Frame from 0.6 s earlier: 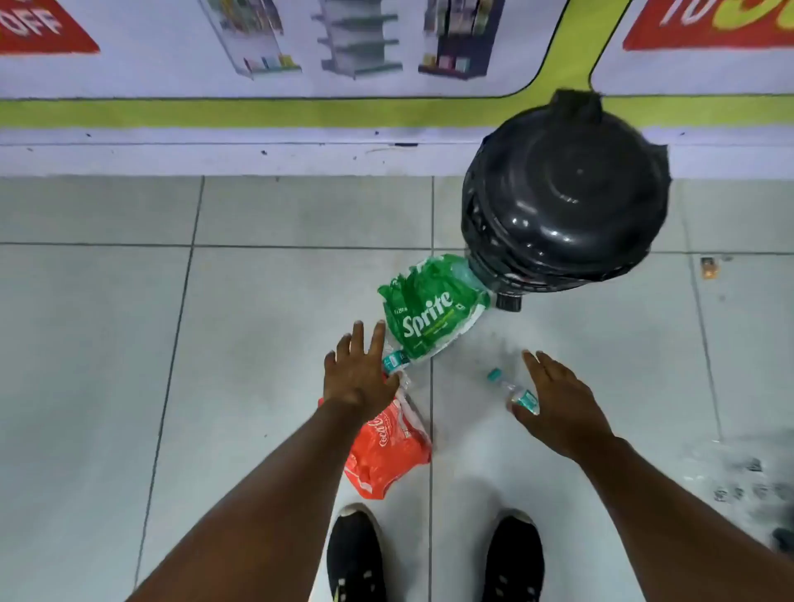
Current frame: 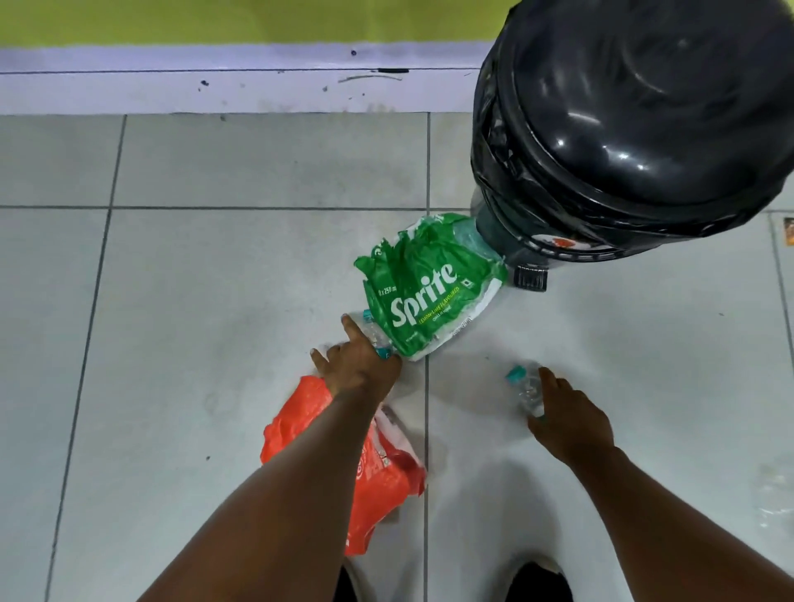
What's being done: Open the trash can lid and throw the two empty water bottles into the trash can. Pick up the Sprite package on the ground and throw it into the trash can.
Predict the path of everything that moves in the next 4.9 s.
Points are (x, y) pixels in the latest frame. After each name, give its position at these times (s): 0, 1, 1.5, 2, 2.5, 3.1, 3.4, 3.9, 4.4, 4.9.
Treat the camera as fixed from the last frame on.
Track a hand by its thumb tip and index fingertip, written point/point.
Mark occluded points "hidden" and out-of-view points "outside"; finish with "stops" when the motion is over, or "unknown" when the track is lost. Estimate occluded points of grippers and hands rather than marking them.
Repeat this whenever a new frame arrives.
small clear water bottle with teal cap: (375, 338) outside outside outside outside (632, 38) (614, 77) (589, 131) (589, 131) hidden
small clear water bottle with teal cap: (532, 391) outside outside outside (672, 58) (601, 133) (574, 162) (574, 162) (574, 162) hidden

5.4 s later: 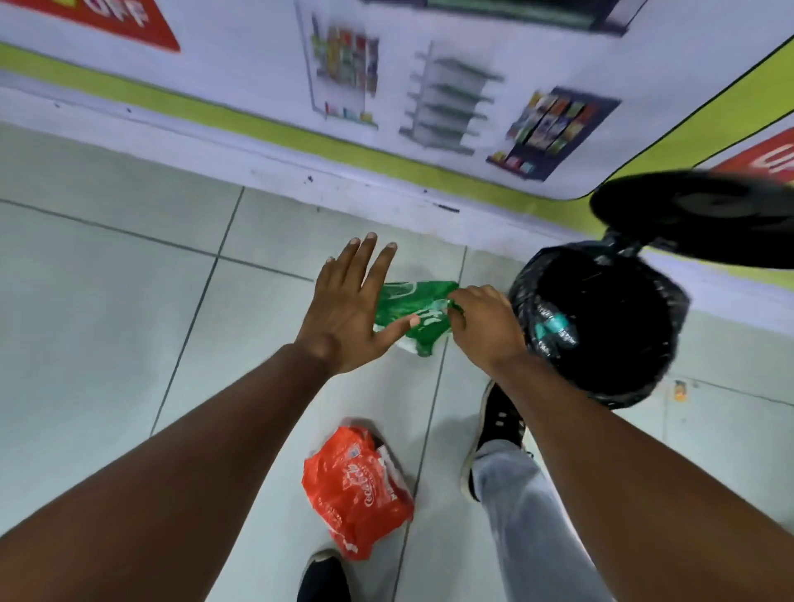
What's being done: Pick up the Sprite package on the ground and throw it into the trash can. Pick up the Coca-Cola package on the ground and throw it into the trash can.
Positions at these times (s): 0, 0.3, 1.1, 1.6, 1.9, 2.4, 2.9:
green Sprite plastic package: (417, 314) (540, 242) (577, 322) stops
red Coca-Cola plastic package: (356, 489) (356, 489) (356, 489) (356, 489) (354, 489) (385, 402) (703, 254)
left hand: (413, 316)/(387, 246) (527, 215)/(493, 87) (470, 287)/(451, 180) (349, 394)/(332, 337) (341, 413)/(322, 359) (379, 388)/(344, 308) (631, 204)/(633, 30)
right hand: (456, 307)/(454, 303) (665, 219)/(661, 198) (614, 285)/(670, 224) (360, 423)/(362, 390) (343, 438)/(338, 419) (425, 403)/(430, 402) (767, 310)/(776, 309)

